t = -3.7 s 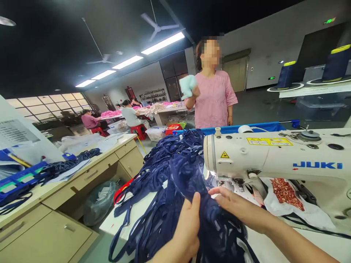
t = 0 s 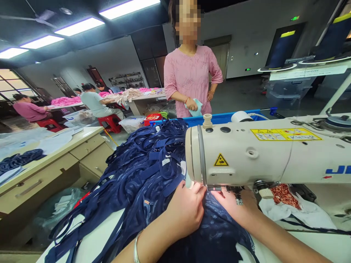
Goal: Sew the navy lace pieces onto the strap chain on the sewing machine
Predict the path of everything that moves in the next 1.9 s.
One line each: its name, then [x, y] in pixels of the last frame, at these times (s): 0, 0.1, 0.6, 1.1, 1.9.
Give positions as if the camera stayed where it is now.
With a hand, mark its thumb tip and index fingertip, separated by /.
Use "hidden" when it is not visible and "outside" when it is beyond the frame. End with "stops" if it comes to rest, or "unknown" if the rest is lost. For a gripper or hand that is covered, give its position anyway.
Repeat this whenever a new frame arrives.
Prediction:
right hand: [219, 191]/[211, 188] [220, 188]/[215, 185] [216, 188]/[219, 185] stops

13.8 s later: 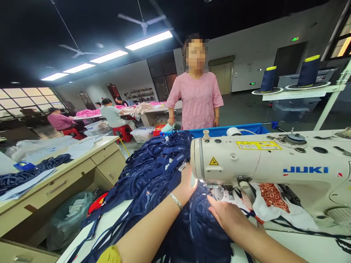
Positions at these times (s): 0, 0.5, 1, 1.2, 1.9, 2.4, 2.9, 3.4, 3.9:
navy lace bra piece: [201, 212] [206, 223] stops
right hand: [214, 209]/[210, 206] [220, 205]/[210, 202] [215, 204]/[210, 198] stops

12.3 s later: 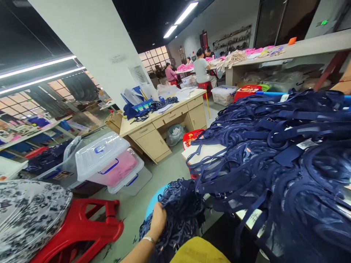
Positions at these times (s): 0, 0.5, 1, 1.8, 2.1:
navy lace bra piece: [169, 208] [210, 203] [312, 191] [331, 200] [326, 199]

